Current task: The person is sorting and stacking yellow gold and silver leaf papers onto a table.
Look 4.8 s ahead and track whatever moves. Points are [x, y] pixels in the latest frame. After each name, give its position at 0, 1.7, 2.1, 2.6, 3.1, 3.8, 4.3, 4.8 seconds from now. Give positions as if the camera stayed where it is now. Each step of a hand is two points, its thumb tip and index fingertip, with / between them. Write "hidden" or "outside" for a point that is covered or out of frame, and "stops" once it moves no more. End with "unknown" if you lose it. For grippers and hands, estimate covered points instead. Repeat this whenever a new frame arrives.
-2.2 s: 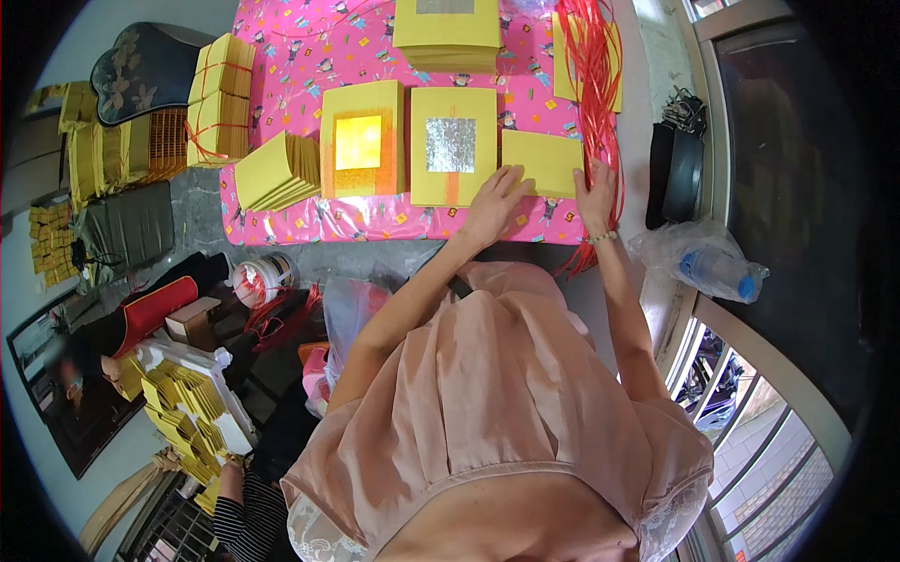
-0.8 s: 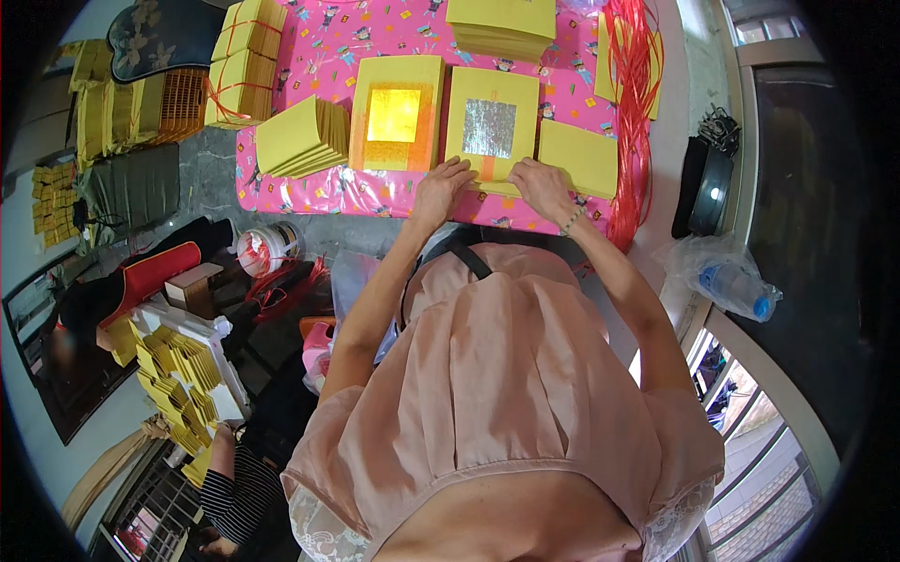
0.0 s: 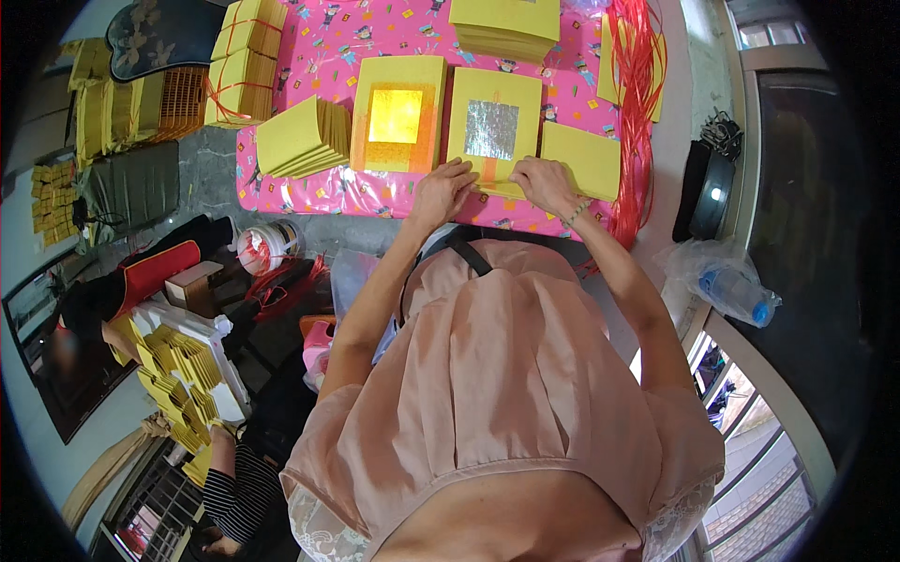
yellow silver-leaf paper sheets: [492, 129] [493, 104] [494, 105] [497, 102] [495, 105] [497, 101] [495, 89] [554, 125]
left hand: [471, 186]/[474, 174] [506, 155]/[508, 111] [509, 155]/[507, 112] [508, 159]/[506, 116] [513, 164]/[505, 117] [496, 148]/[484, 102] [465, 90]/[446, 81] [519, 138]/[513, 122]
right hand: [513, 176]/[520, 177] [510, 89]/[511, 77] [510, 89]/[511, 77] [511, 132]/[513, 124] [510, 140]/[513, 128] [505, 132]/[507, 123] [508, 119]/[510, 112] [588, 147]/[600, 135]

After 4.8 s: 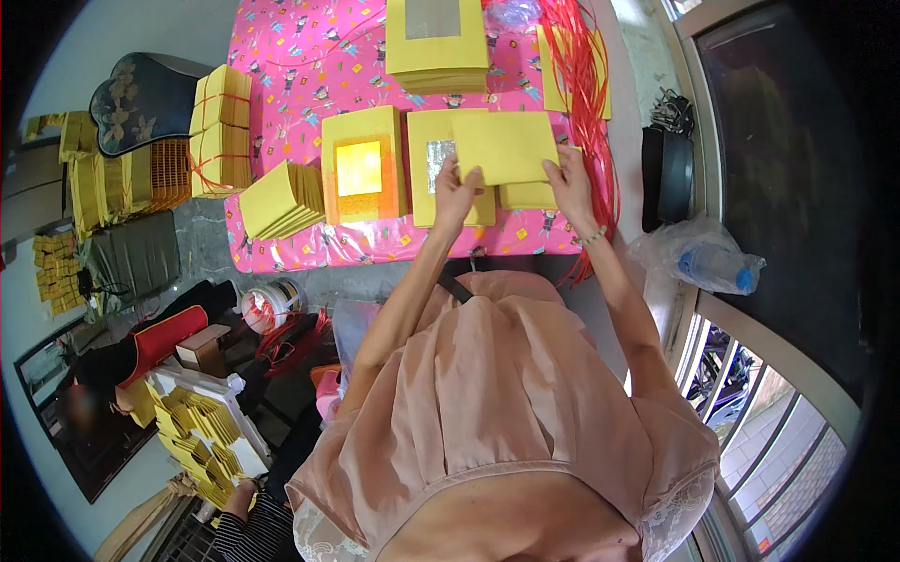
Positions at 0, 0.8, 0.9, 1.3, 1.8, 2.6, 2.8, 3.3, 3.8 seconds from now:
yellow silver-leaf paper sheets: [506, 148] [537, 178] [536, 177] [538, 178] [544, 173] stops
left hand: [476, 167]/[468, 153] [514, 195]/[495, 167] [513, 193]/[495, 166] [515, 196]/[496, 167] [492, 202]/[476, 172] [447, 227]/[446, 204] stops
right hand: [544, 161]/[554, 147] [567, 193]/[577, 184] [566, 193]/[575, 186] [569, 192]/[573, 189] [579, 178]/[592, 165] [481, 219]/[485, 213] [479, 215]/[487, 211] stops

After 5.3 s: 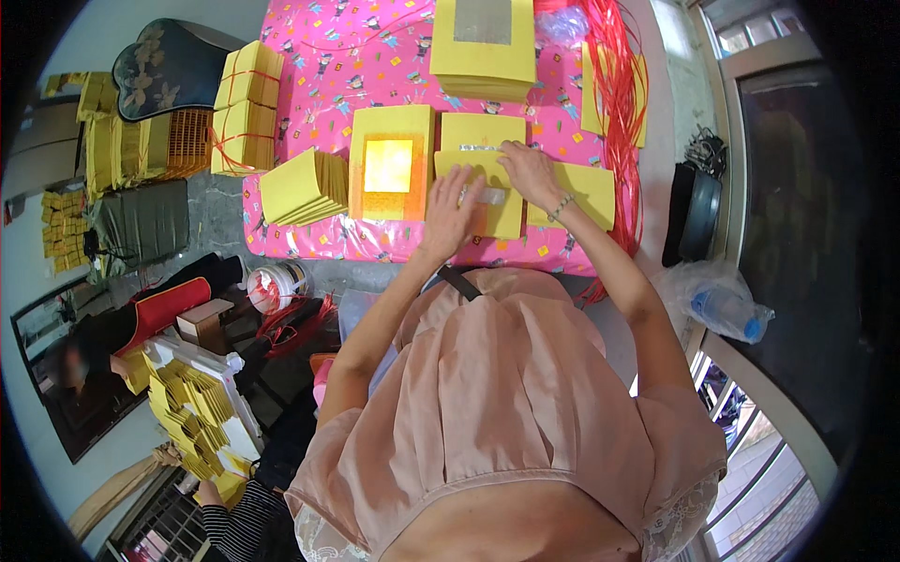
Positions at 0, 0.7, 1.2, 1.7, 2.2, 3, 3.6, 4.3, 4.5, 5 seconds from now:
yellow silver-leaf paper sheets: [481, 162] [482, 144] [482, 145] [484, 144] [486, 144] [484, 144] [482, 134] [574, 184] [571, 193] [570, 196]
left hand: [476, 210]/[479, 176] [498, 194]/[495, 153] [499, 195]/[494, 156] [498, 200]/[494, 157] [502, 203]/[495, 156] [489, 200]/[475, 150] [462, 140]/[427, 124] [543, 192]/[534, 167] [547, 204]/[532, 184] [545, 206]/[533, 184]
right hand: [501, 160]/[504, 155] [496, 127]/[497, 114] [493, 131]/[493, 118] [500, 176]/[504, 166] [505, 196]/[503, 170] [496, 175]/[498, 163] [498, 157]/[495, 151] [600, 198]/[609, 188] [598, 206]/[610, 197] [595, 211]/[606, 201]

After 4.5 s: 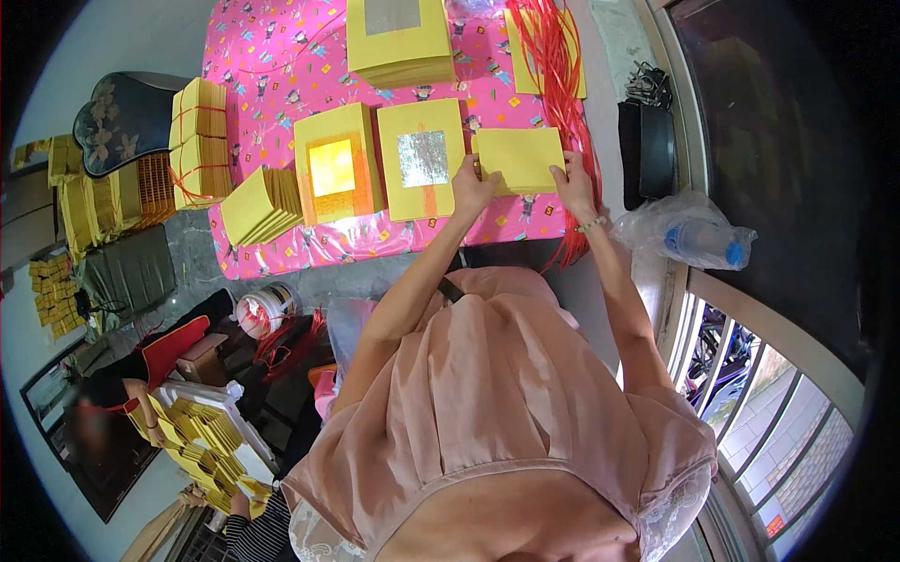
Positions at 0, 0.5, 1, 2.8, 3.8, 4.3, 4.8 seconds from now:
left hand: [498, 175]/[480, 158] [497, 178]/[481, 159] [495, 179]/[476, 150] [421, 220]/[415, 205] stops
right hand: [551, 167]/[563, 155] [550, 173]/[560, 161] [554, 170]/[567, 147] [450, 204]/[461, 199] [450, 202]/[462, 199] [455, 215]/[458, 202] [451, 214]/[455, 202]

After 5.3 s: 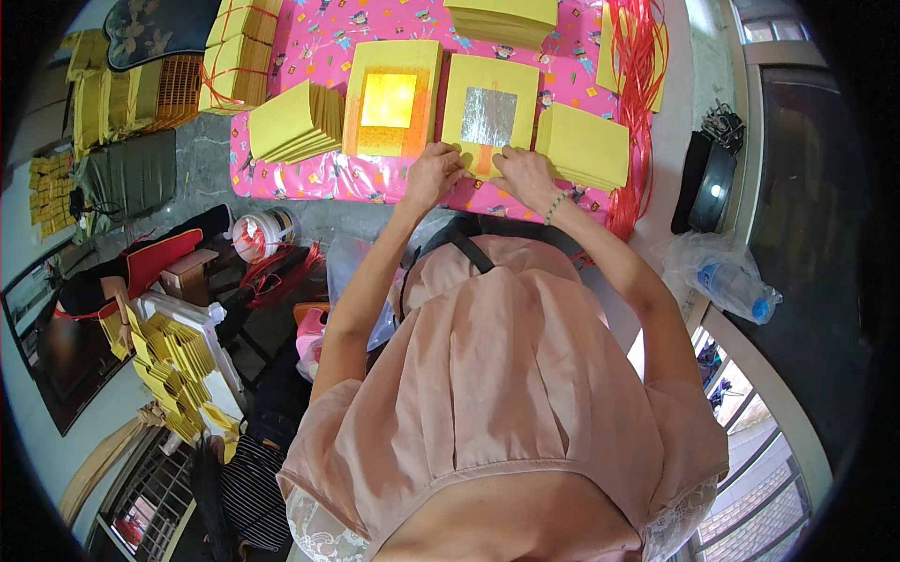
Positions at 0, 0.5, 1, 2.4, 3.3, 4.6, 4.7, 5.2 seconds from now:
yellow silver-leaf paper sheets: [488, 117] [489, 116] [489, 116] [492, 85] stops
left hand: [465, 174]/[459, 164] [464, 172]/[460, 162] [467, 167]/[464, 159] [496, 141]/[505, 99] unknown
right hand: [496, 181]/[503, 168] [496, 176]/[502, 167] [495, 178]/[502, 166] [512, 78]/[515, 67] [500, 78]/[502, 64] [508, 124]/[509, 113] [507, 124]/[510, 112] [504, 114]/[504, 104]

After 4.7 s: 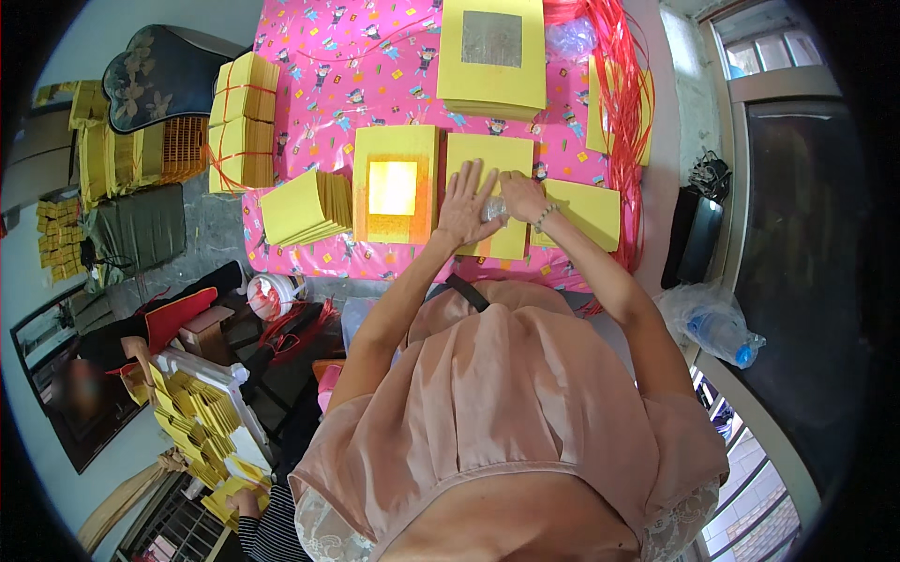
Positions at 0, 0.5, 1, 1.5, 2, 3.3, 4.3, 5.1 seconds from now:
yellow silver-leaf paper sheets: [489, 166] [489, 164] [491, 160] [500, 161] [579, 213] stops
yellow silver-leaf paper sheets: [495, 228] [495, 228] [495, 228] [495, 228] [495, 228] [495, 228] [485, 209] [484, 210]
left hand: [502, 220]/[488, 170] [482, 210]/[475, 162] [469, 171]/[450, 141] [462, 175]/[431, 149] [548, 220]/[539, 198] [509, 240]/[509, 217] [471, 252]/[473, 236] [471, 253]/[472, 237]
right hand: [504, 194]/[505, 182] [500, 185]/[499, 176] [503, 184]/[503, 176] [534, 187]/[546, 167] [604, 224]/[613, 212] [570, 228]/[585, 202] [499, 252]/[501, 242] [497, 245]/[505, 240]

